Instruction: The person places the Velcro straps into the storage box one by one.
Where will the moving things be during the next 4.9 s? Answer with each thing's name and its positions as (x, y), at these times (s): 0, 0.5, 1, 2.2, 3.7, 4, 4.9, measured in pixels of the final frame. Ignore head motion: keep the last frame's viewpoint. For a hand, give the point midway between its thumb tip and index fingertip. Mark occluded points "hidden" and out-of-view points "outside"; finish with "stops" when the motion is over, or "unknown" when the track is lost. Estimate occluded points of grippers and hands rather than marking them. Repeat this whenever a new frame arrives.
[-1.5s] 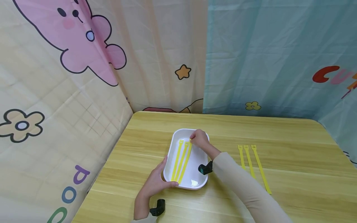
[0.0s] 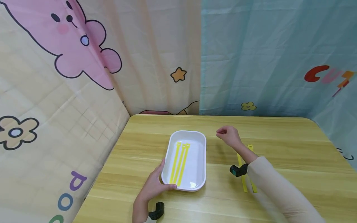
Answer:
yellow Velcro strap: (240, 165) (240, 165) (241, 170) (234, 172) (208, 147) (199, 158) (189, 168)
right hand: (216, 134) (234, 141) (236, 148) (233, 150) (216, 129) (205, 140) (191, 150)

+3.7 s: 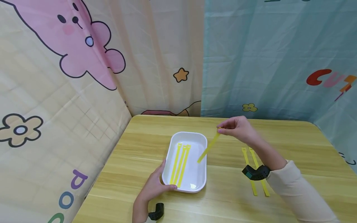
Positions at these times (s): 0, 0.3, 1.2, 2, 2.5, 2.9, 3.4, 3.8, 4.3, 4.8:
yellow Velcro strap: (209, 147) (201, 158) (191, 169) stops
right hand: (217, 130) (206, 141) (192, 151) (191, 149) (191, 148) (191, 147) (191, 146) (191, 143) (200, 140) (219, 142)

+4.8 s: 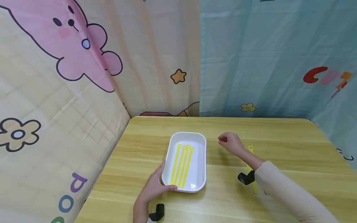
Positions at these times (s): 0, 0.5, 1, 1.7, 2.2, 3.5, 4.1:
yellow Velcro strap: (249, 170) (249, 170) (251, 169) (251, 170) (246, 171) (244, 159) (236, 140)
right hand: (218, 141) (236, 146) (244, 147) (242, 149) (243, 151) (248, 136) (248, 119)

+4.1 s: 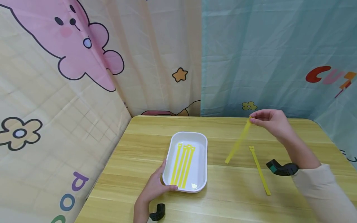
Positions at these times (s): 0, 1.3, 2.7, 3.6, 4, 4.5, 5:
yellow Velcro strap: (239, 141) (202, 162) (194, 166) stops
right hand: (250, 119) (209, 141) (199, 144) (194, 145) (195, 145) (196, 144) (197, 143)

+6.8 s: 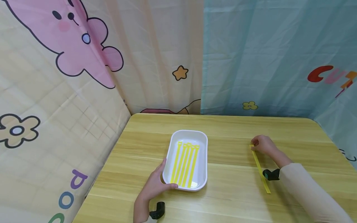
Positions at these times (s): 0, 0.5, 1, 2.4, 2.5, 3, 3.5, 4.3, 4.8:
yellow Velcro strap: (260, 169) (257, 168) (258, 167) hidden hidden (228, 138) (214, 152) (208, 163) (205, 164)
right hand: (252, 147) (252, 148) (252, 148) (246, 122) (243, 119) (226, 116) (210, 132) (204, 143) (203, 143)

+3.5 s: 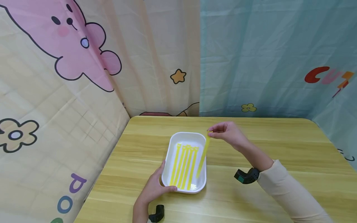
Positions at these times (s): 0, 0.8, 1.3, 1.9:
yellow Velcro strap: (204, 155) (200, 167) (199, 167) (197, 167)
right hand: (208, 134) (202, 145) stops

